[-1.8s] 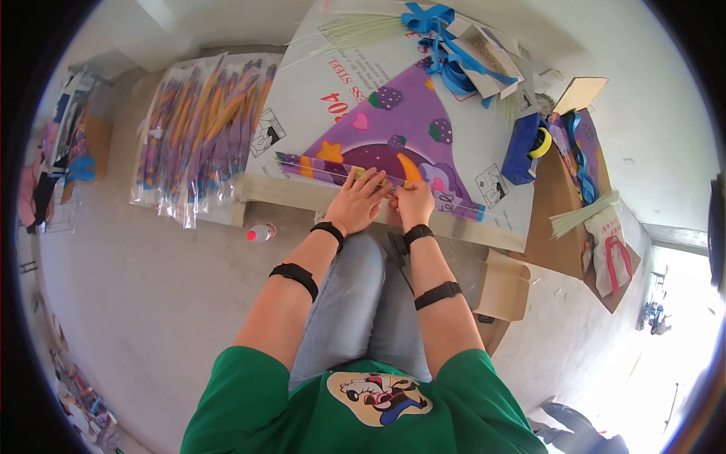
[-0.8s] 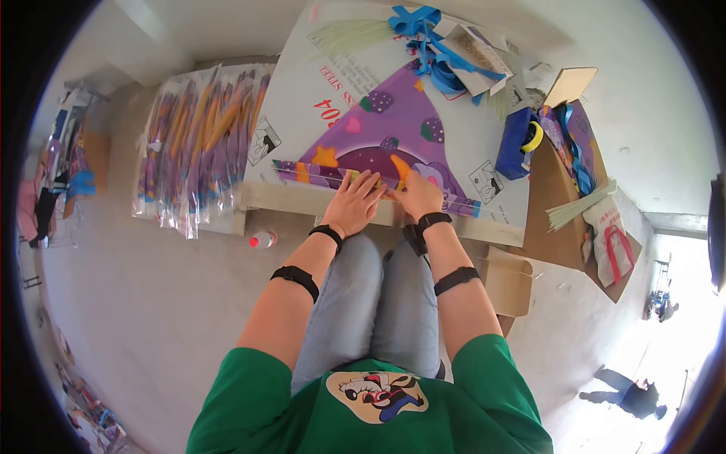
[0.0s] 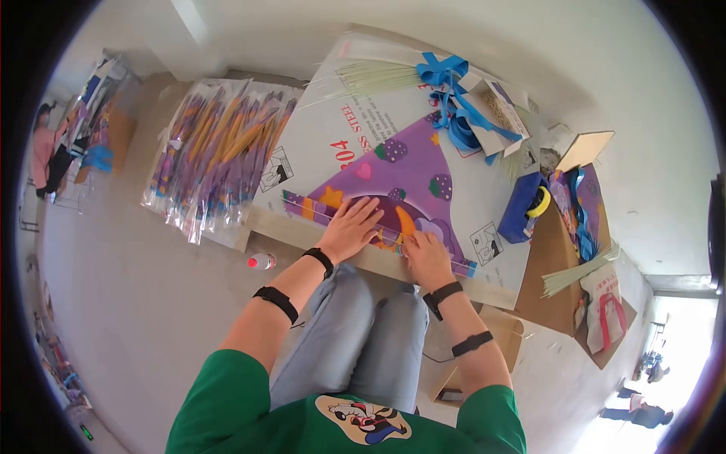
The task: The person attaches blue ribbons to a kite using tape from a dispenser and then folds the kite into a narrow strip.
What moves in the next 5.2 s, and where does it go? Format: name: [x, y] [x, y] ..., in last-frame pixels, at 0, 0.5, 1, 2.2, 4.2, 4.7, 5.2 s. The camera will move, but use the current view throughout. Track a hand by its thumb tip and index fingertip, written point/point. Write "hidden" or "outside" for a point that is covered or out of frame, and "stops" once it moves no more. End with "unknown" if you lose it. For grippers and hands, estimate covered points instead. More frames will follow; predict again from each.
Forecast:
purple patterned kite: [394, 197] [387, 194] [382, 200] [390, 219] stops
blue ribbon tail: hidden hidden hidden [460, 181] [497, 219] [496, 206] [420, 200]
left hand: [374, 235]/[382, 216] [371, 230]/[375, 208] stops
right hand: [408, 252]/[407, 241] [397, 150]/[391, 141] [398, 141]/[396, 139] [418, 232]/[414, 225] [474, 241]/[477, 249] [476, 210]/[479, 210] [392, 217]/[394, 196]

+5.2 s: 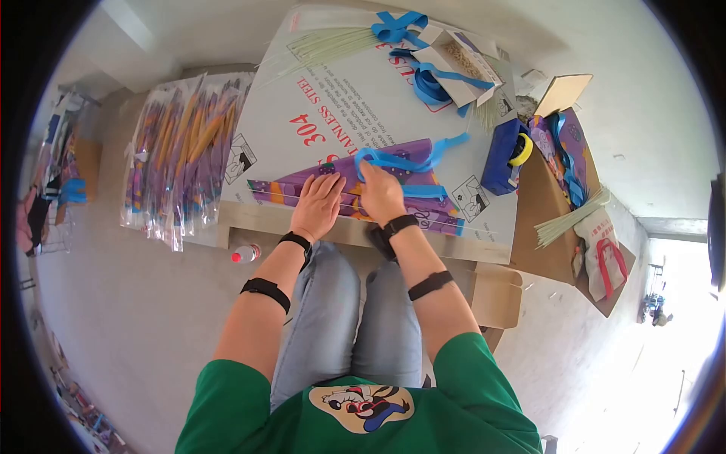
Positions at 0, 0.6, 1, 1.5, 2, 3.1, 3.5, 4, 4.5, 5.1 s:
blue ribbon tail: [391, 162] [373, 173] [367, 173] [391, 188] [390, 189] [384, 184] [389, 184] [386, 185] [391, 186] [394, 187]
left hand: [339, 199]/[342, 179] [339, 208]/[339, 185] [341, 207]/[338, 179] [338, 202]/[338, 180] [342, 201]/[339, 179] [339, 199]/[333, 180] [340, 200]/[333, 180] [338, 201]/[341, 184] [339, 201]/[344, 182] [335, 213]/[344, 183]
right hand: [365, 185]/[363, 162] [315, 173]/[315, 146] [309, 173]/[309, 152] [343, 152]/[373, 130] [423, 189]/[445, 182] [434, 194]/[449, 176] [381, 212]/[386, 186] [371, 215]/[378, 188] [378, 219]/[381, 190] [417, 227]/[413, 203]

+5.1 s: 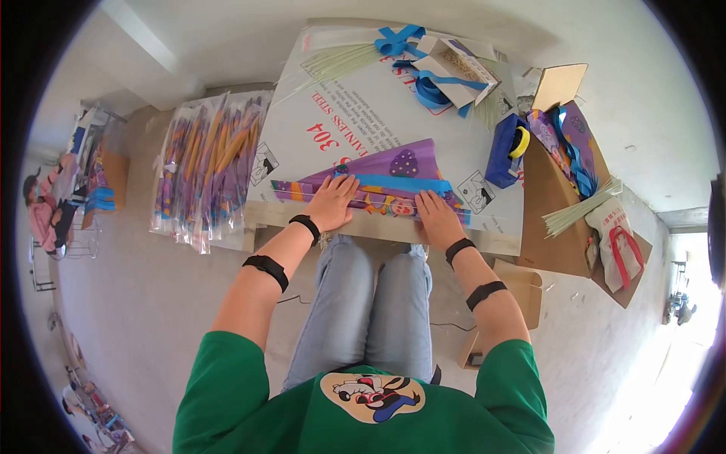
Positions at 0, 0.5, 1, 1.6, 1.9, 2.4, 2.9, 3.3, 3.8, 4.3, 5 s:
purple patterned kite: [380, 186] [383, 180] [386, 176] [372, 177] [371, 176] [372, 177] [374, 176] [368, 176] [366, 174] [368, 175] [374, 174]
left hand: [349, 209]/[355, 181] [348, 198]/[355, 183] [339, 178]/[348, 171] [318, 174]/[317, 168] [351, 185]/[355, 170] [362, 197]/[368, 176] [363, 196]/[370, 176] [360, 196]/[367, 175] [276, 169]/[277, 157] [294, 177]/[299, 162] [339, 197]/[347, 178]
right hand: [425, 220]/[419, 197] [437, 205]/[434, 198] [441, 189]/[442, 184] [439, 188]/[440, 182] [439, 189]/[440, 183] [415, 184]/[411, 170] [422, 185]/[424, 183] [405, 192]/[402, 175] [407, 192]/[402, 175] [406, 192]/[401, 175] [419, 202]/[413, 184]

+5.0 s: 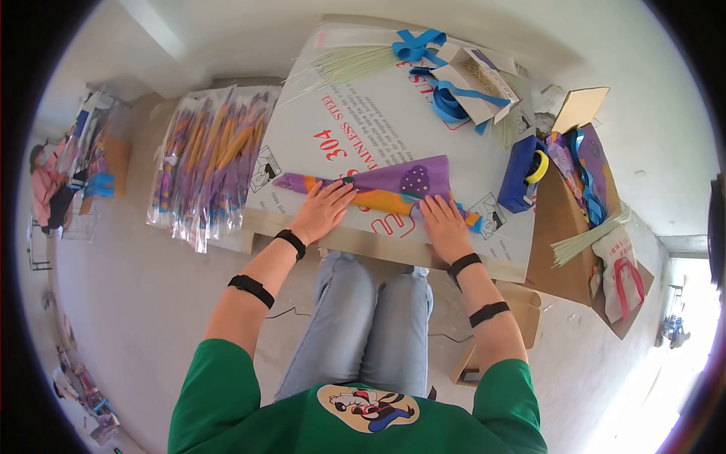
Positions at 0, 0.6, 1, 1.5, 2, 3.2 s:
purple patterned kite: [383, 191] [385, 195] [389, 194] [387, 192] [389, 194] [386, 233]
left hand: [343, 212]/[354, 192] [336, 191]/[336, 186] [334, 187]/[327, 174] [379, 210]/[390, 188] [374, 198]/[379, 189] [374, 235]/[377, 217]
right hand: [429, 223]/[423, 204] [451, 219]/[452, 213] [450, 214]/[464, 207] [446, 214]/[454, 198] [437, 216]/[437, 208] [414, 295]/[419, 294]

